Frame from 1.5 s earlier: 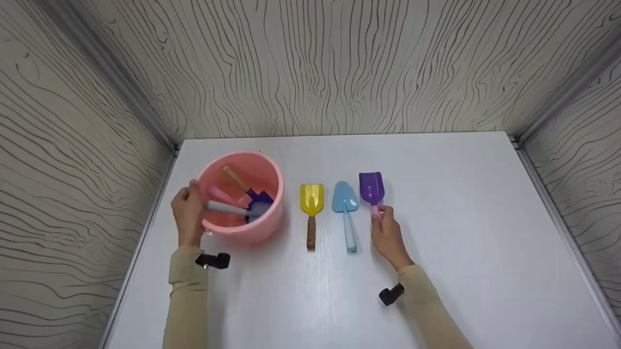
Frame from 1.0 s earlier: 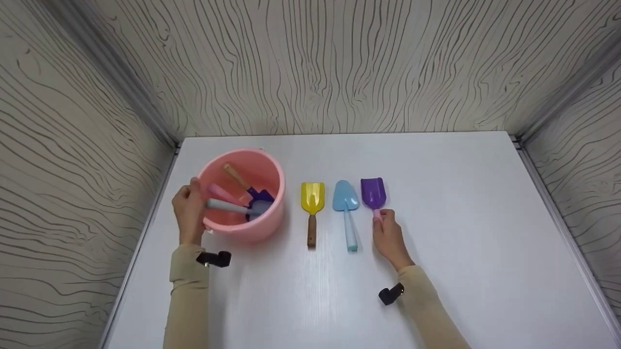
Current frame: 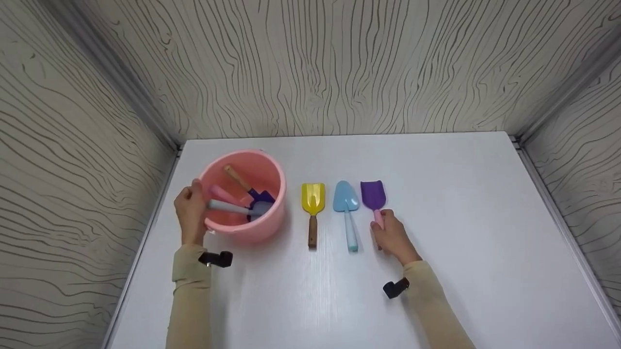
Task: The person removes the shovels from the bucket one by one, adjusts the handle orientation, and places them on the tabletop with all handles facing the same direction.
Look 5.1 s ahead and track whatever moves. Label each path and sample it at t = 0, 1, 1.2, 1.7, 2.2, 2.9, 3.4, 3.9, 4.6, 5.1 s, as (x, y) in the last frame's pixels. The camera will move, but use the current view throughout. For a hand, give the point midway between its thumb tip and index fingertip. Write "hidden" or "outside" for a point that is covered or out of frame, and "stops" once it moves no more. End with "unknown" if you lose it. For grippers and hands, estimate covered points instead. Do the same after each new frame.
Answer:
purple shovel with pink handle: (376, 208) (370, 208) (367, 208) (362, 198) stops
dark blue shovel with wooden handle: (251, 191) (251, 191) (251, 191) (251, 191) (251, 191) (251, 191) (251, 191) (251, 191) (225, 169) (234, 161)
right hand: (384, 225) (385, 238) (385, 239) (380, 218) (336, 196) (273, 189) (249, 187) (247, 189) (255, 200) (262, 194)

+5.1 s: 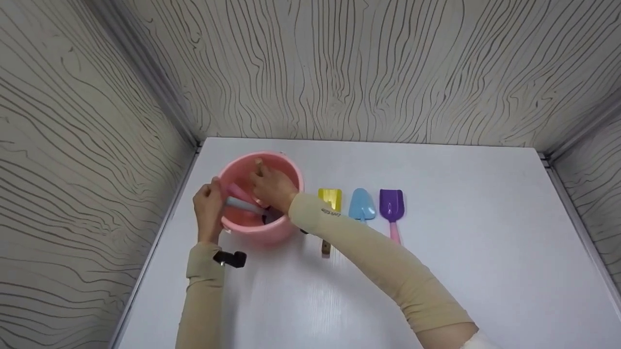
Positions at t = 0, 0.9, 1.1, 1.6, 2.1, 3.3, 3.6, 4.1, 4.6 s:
dark blue shovel with wooden handle: (260, 168) (275, 174) (275, 173) (273, 174) (274, 183) (308, 158) (323, 162) (361, 170) (392, 181)
right hand: (278, 196) (287, 188) (289, 187) (285, 180) (287, 173) (318, 176) (332, 180) (371, 185) (402, 199)

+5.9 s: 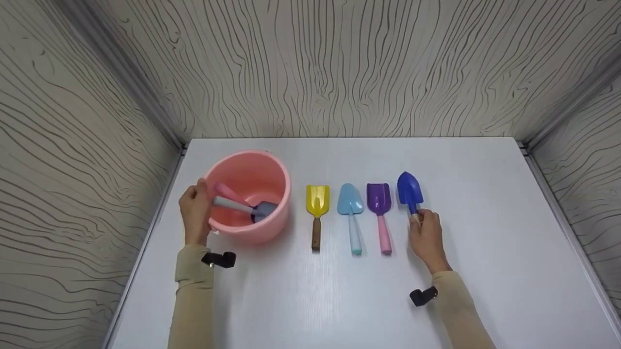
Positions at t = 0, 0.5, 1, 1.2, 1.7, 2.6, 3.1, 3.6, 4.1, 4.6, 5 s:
light blue shovel with broad rounded blade: (250, 210) (250, 210) (250, 210) (250, 210) (250, 210) (250, 210) (250, 210) (250, 210) (250, 210) (250, 210) (229, 205)
right hand: (422, 223) (423, 226) (423, 227) (422, 227) (421, 227) (363, 190) (321, 185) (293, 188) (269, 198) (252, 212) (242, 220)

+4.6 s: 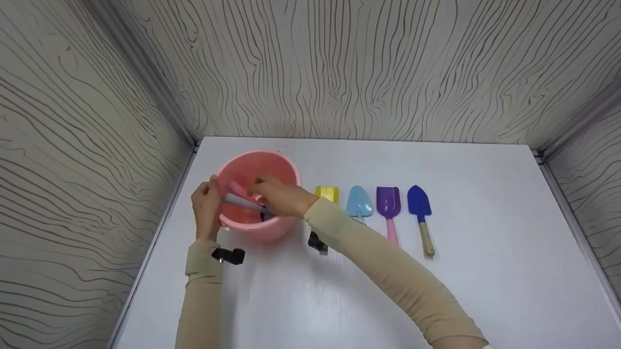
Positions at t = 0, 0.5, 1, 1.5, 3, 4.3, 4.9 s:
light blue shovel with broad rounded blade: (254, 206) (240, 202) (240, 202) (244, 193) (258, 182) (276, 195) (275, 185)
right hand: (262, 210) (252, 217) (251, 217) (269, 216) (278, 204) (291, 194) (291, 185)

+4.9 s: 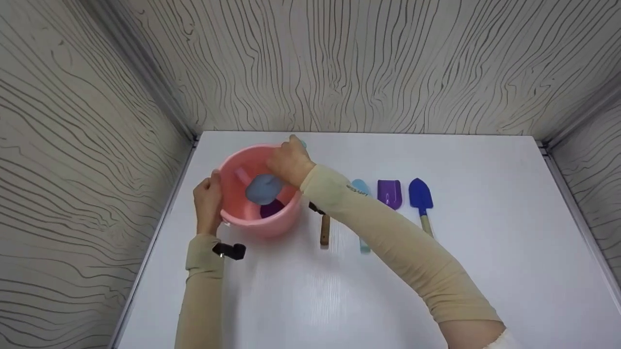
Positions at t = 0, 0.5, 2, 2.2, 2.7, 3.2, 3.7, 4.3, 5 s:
light blue shovel with broad rounded blade: (275, 179) (277, 165) (337, 172) (345, 175) (362, 183) (382, 189) (406, 195) (428, 198) (444, 202)
right hand: (291, 179) (293, 175) (348, 188) (356, 190) (372, 198) (392, 206) (416, 211) (436, 213) (452, 218)

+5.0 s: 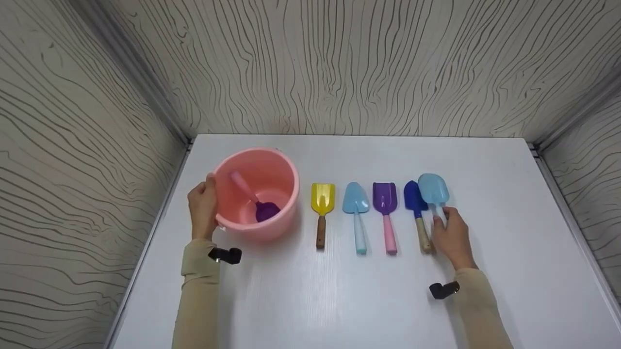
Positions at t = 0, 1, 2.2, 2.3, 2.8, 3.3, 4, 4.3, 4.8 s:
right hand: (446, 220) (454, 221) (456, 227) (457, 228) (449, 220) (402, 191) (334, 171) (301, 172) (276, 187)

